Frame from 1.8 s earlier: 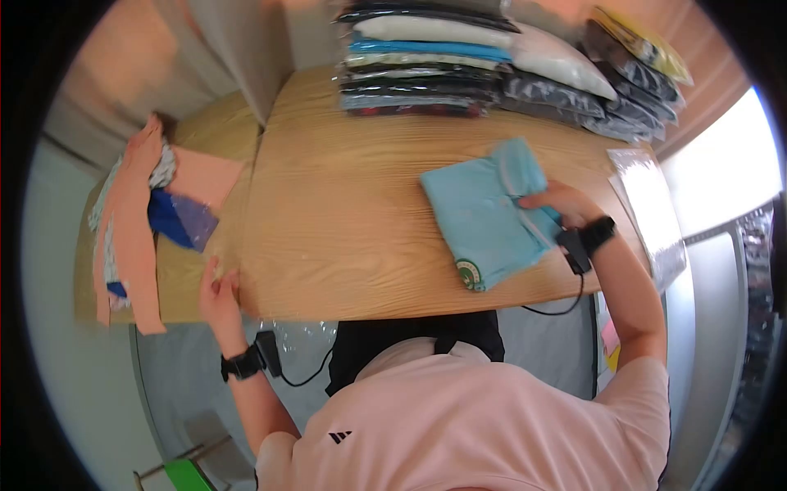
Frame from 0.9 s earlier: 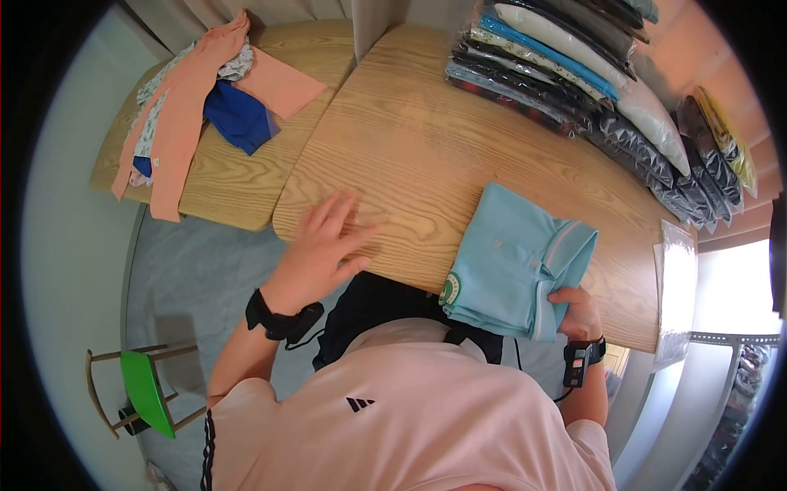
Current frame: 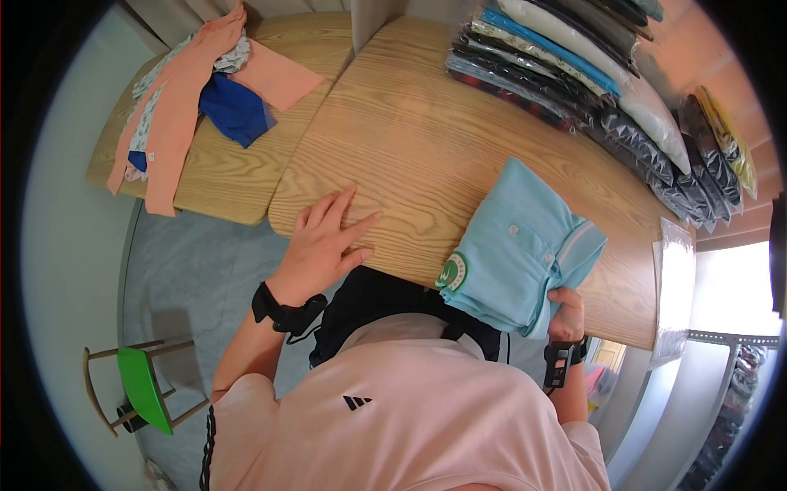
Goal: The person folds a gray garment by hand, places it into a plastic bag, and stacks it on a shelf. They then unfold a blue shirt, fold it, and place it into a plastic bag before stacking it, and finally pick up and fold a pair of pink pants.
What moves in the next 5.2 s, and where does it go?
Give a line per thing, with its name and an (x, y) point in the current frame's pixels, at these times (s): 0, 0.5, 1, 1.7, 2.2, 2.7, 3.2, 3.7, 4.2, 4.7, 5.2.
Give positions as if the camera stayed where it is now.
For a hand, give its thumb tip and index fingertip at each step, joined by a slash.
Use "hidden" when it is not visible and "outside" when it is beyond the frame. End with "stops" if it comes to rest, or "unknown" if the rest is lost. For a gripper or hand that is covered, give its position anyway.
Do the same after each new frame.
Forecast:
light blue polo shirt: (519, 252) hidden hidden (457, 244) (438, 206) (431, 197) (367, 119) (360, 90) (351, 93) (351, 93) (400, 127)
clear plastic bag: (357, 169) (359, 168) (362, 167) (361, 172) (359, 195) (358, 189) (366, 149) (352, 130) (347, 139) (356, 144) (394, 186)
left hand: (365, 254)/(369, 204) (359, 245)/(358, 195) (348, 208)/(349, 201) (360, 198)/(356, 197) (382, 291)/(381, 280) (399, 264)/(370, 222) (396, 268)/(367, 220) (360, 284)/(361, 243) (333, 292)/(337, 269) (267, 186)/(280, 206) (297, 219)/(296, 237)

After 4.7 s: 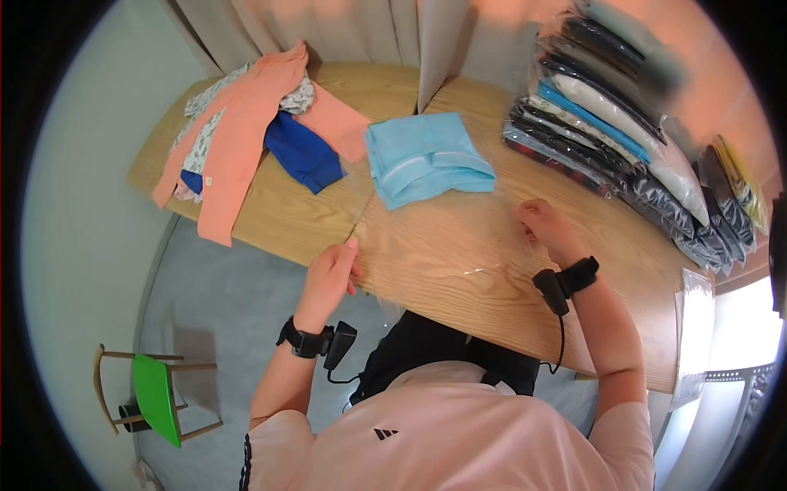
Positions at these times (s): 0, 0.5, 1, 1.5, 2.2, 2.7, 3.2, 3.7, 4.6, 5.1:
light blue polo shirt: (427, 158) (469, 195) (497, 230) (496, 234) (494, 265) (484, 260) (481, 259) (476, 260) stops
clear plastic bag: (433, 209) (464, 249) (490, 281) (493, 256) (490, 267) (489, 265) (484, 264) (480, 260) (483, 260) (475, 258)
left hand: (351, 238)/(356, 257) (374, 271)/(372, 287) (391, 296)/(420, 263) (405, 300)/(428, 287) (402, 264)/(397, 288) (397, 271)/(393, 297) (466, 297)/(485, 253) (464, 303)/(477, 254) (459, 301)/(478, 249) unknown
right hand: (523, 200)/(522, 209) (548, 278)/(550, 290) (569, 315)/(559, 286) (562, 318)/(546, 304) (563, 301)/(551, 317) (498, 314)/(502, 282) (480, 291)/(485, 259) (486, 288)/(493, 253) (479, 286)/(488, 249) (482, 284)/(490, 244)

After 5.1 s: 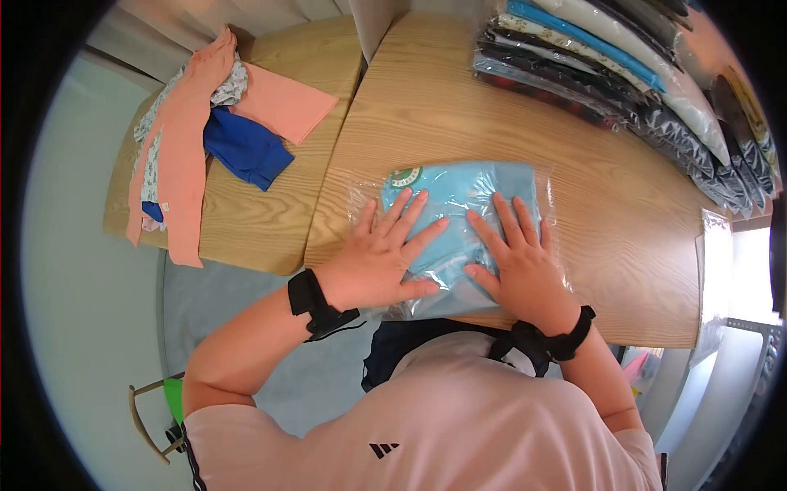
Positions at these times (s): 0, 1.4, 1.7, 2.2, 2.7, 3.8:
light blue polo shirt: (457, 233) (490, 253) (528, 280) (525, 240) (521, 235) hidden
clear plastic bag: (457, 236) (484, 255) (524, 282) (516, 241) (513, 236) hidden
right hand: (470, 268)/(474, 216) (548, 311)/(556, 283) (615, 282)/(626, 254) (603, 235)/(594, 247) (590, 240)/(583, 253) unknown

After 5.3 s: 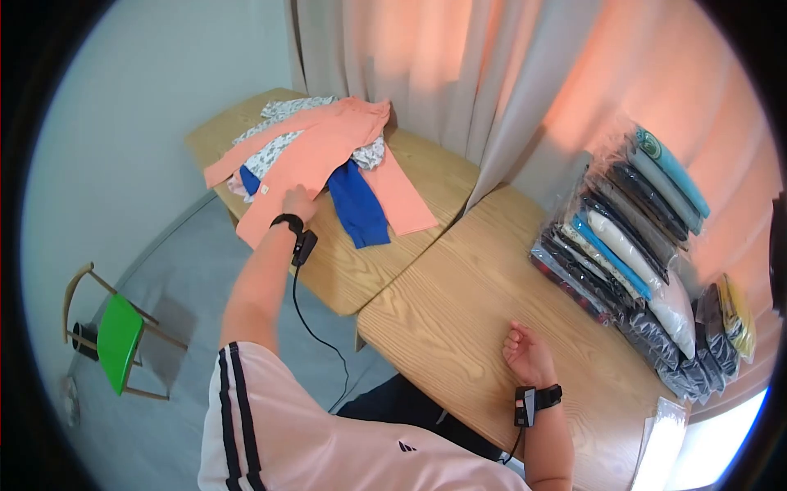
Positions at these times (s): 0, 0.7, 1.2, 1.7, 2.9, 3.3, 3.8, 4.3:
pink pants: (314, 153) (340, 133) (457, 322) (421, 304) (602, 490) outside outside hidden
left hand: (314, 201)/(302, 194) (349, 121)/(355, 122) (515, 191)/(510, 195) (400, 227)/(392, 207) (602, 450)/(628, 436) outside outside outside
right hand: (519, 324)/(514, 324) (535, 319)/(517, 324) (546, 320)/(514, 319) (523, 331)/(510, 325) outside/(677, 476) unknown

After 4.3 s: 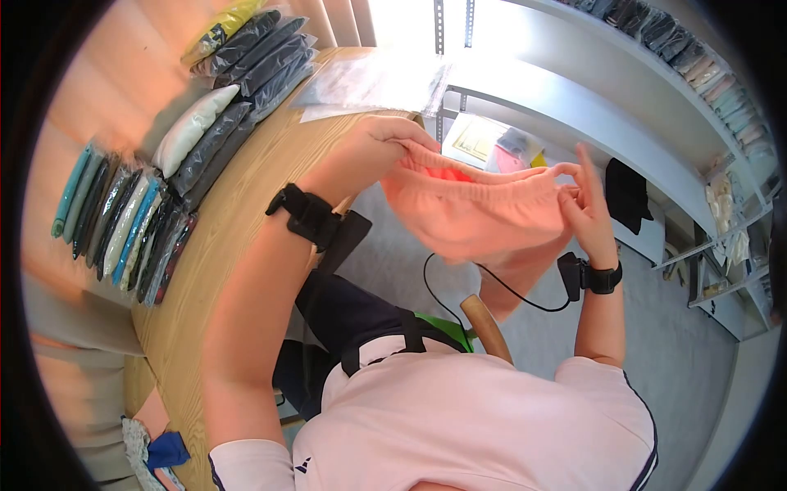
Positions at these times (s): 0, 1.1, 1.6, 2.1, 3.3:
pink pants: (486, 215) (427, 241) (420, 198) (417, 186) (417, 212)
left hand: (403, 151)/(426, 150) (374, 211)/(363, 207) (364, 149)/(361, 123) (373, 139)/(370, 143) (408, 184)/(403, 168)
right hand: (570, 191)/(570, 150) (511, 211)/(524, 201) (499, 154)/(509, 141) (457, 142)/(452, 141) (434, 190)/(424, 164)

